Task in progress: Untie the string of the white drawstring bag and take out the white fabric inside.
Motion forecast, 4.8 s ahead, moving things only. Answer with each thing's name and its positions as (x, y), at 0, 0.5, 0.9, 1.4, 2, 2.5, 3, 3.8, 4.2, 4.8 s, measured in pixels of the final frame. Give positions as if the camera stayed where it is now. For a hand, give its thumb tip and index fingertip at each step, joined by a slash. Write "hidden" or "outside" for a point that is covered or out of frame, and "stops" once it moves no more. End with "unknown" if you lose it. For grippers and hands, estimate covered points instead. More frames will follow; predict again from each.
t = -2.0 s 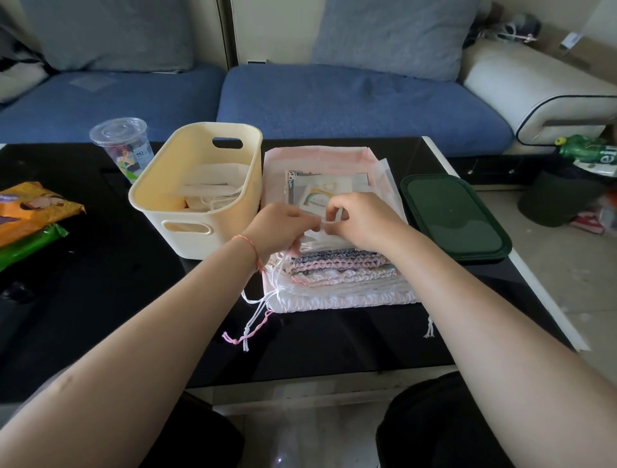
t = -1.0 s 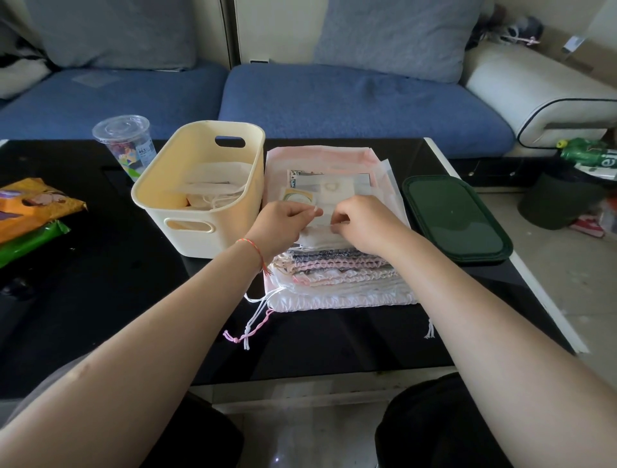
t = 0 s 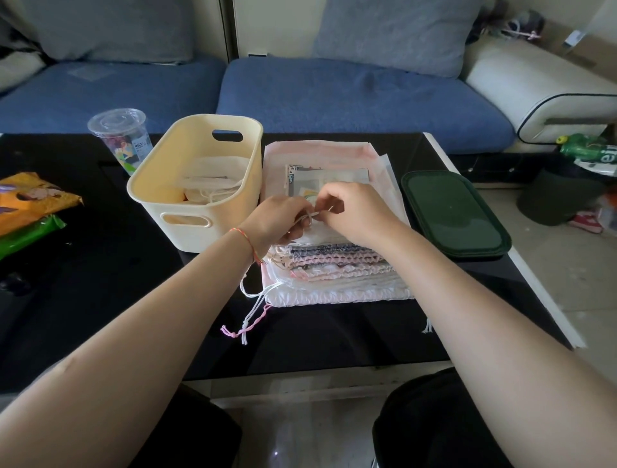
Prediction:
small translucent drawstring bag with colored items: (320, 220) (316, 224) (316, 227) (318, 226) (317, 224) (317, 231) (326, 229) (330, 225) (333, 223) (321, 221)
left hand: (311, 206)/(309, 223) (309, 204)/(309, 197) (325, 201)/(302, 208) (318, 210)/(311, 206) (322, 207)/(315, 219) (318, 213)/(309, 219) (319, 210)/(312, 202) (304, 201)/(309, 213) (293, 211)/(286, 228) (300, 208)/(303, 227)
right hand: (322, 214)/(316, 212) (314, 215)/(319, 204) (317, 215)/(320, 209) (325, 205)/(322, 198) (325, 203)/(319, 202) (332, 207)/(320, 202) (331, 214)/(330, 216) (328, 209)/(325, 209) (352, 199)/(349, 205) (309, 233)/(328, 220)

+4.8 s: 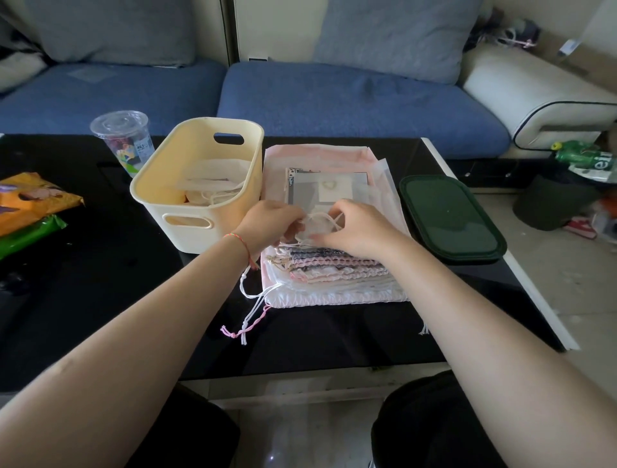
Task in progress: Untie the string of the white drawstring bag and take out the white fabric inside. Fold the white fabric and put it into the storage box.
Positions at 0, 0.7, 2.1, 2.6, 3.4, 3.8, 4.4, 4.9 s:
small translucent drawstring bag with colored items: (320, 224) (326, 224) (261, 156) (195, 168) (213, 177) (225, 185) (209, 190) (209, 190)
small translucent drawstring bag with white cards: (331, 189) (331, 189) (331, 189) (331, 189) (331, 189) (331, 189) (331, 189) (334, 206)
left hand: (299, 211)/(303, 229) (297, 218)/(292, 237) (211, 142)/(212, 148) (153, 173)/(159, 159) (198, 186)/(204, 187) (203, 178)/(211, 180) (291, 235)/(298, 233) (304, 221)/(288, 240)
right hand: (308, 235)/(327, 223) (351, 209)/(353, 210) (257, 154)/(286, 152) (222, 156)/(212, 148) (231, 190)/(226, 201) (227, 163)/(214, 171) (342, 233)/(336, 236) (343, 245)/(335, 242)

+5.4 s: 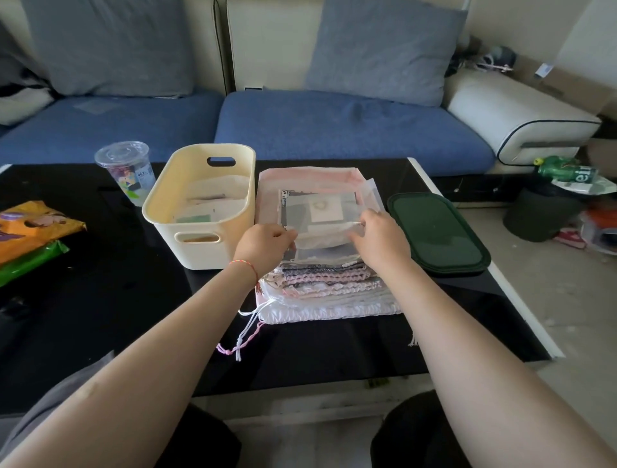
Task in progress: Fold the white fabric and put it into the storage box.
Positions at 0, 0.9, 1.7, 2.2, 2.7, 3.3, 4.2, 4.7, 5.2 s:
small translucent drawstring bag with white cards: (324, 221) (328, 227) (327, 228) (330, 228) (329, 229) (317, 234) (325, 237) (324, 237) (320, 226)
left hand: (291, 228)/(292, 249) (286, 239)/(277, 252) (284, 240)/(281, 249) (295, 221)/(295, 236) (310, 228)/(314, 241) (298, 221)/(304, 236) (321, 247)/(322, 236) (316, 241)/(315, 247) (317, 233)/(318, 237)
right hand: (353, 228)/(363, 228) (396, 229)/(391, 238) (350, 222)/(361, 223) (364, 241)/(368, 238) (338, 223)/(349, 230) (342, 222)/(339, 222) (352, 203)/(344, 207) (329, 216)/(344, 220) (320, 253)/(320, 250)

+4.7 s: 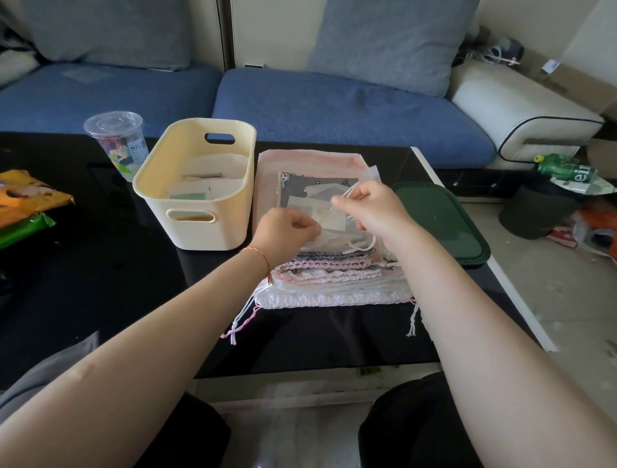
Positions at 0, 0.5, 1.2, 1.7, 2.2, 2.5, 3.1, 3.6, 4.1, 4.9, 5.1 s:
small translucent drawstring bag with white cards: (330, 220) (326, 208) (328, 220) (320, 215) (321, 213) (320, 211) (322, 210) (321, 210) (322, 209) (321, 214) (317, 216)
left hand: (317, 226)/(315, 232) (319, 217)/(320, 221) (321, 224)/(323, 235) (311, 215)/(312, 227) (305, 213)/(307, 219) (310, 220)/(313, 216) (315, 230)/(315, 219) (305, 218)/(312, 210) (310, 219)/(311, 213) (304, 213)/(303, 221) (296, 211)/(297, 218)
right hand: (332, 200)/(347, 206) (320, 239)/(321, 236) (325, 177)/(315, 176) (322, 218)/(320, 218) (315, 220)/(317, 231) (312, 228)/(314, 240) (311, 229)/(311, 213) (316, 222)/(314, 211) (312, 227)/(312, 223) (339, 187)/(359, 197) (331, 207)/(341, 208)

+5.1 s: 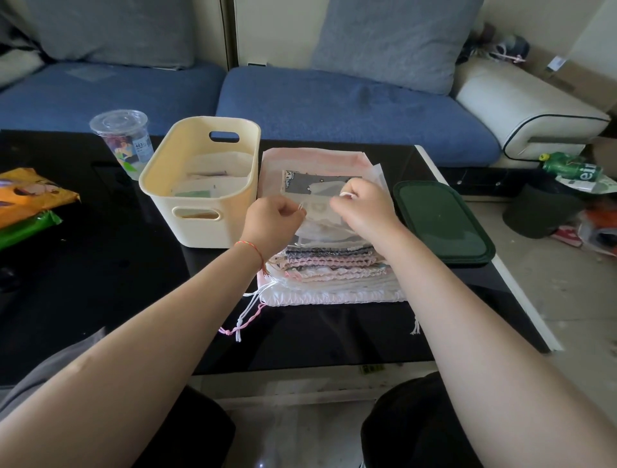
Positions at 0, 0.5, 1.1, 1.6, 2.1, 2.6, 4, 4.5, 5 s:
left hand: (301, 209)/(301, 216) (296, 211)/(293, 218) (290, 220)/(299, 193) (303, 221)/(301, 216) (305, 217)/(306, 235) (320, 216)/(323, 222) (307, 215)/(314, 229) (310, 218)/(307, 232) (309, 210)/(309, 228)
right hand: (336, 205)/(345, 206) (327, 223)/(329, 224) (332, 223)/(333, 222) (330, 221)/(331, 220) (334, 217)/(332, 220) (320, 215)/(325, 223) (324, 213)/(317, 207) (316, 225)/(319, 222) (314, 220)/(318, 212)

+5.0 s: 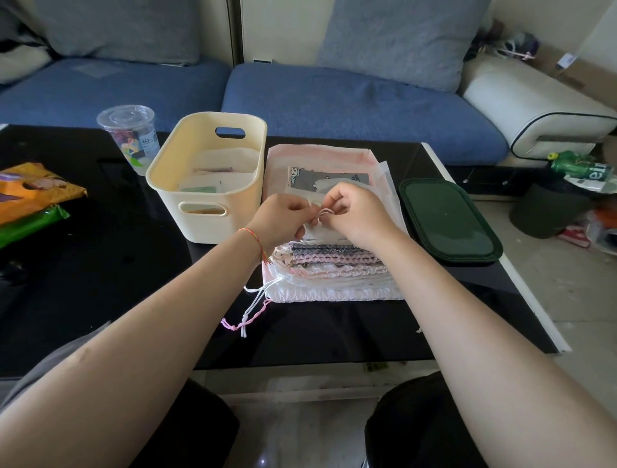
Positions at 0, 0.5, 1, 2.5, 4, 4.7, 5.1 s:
left hand: (316, 206)/(315, 224) (314, 206)/(313, 225) (316, 211)/(316, 228) (318, 216)/(309, 226) (323, 216)/(317, 215) (311, 224)/(299, 228) (308, 238)/(300, 235)
right hand: (321, 217)/(324, 209) (327, 206)/(326, 194) (333, 209)/(325, 194) (333, 214)/(321, 211) (328, 214)/(327, 220) (337, 209)/(335, 211) (342, 209)/(341, 214)

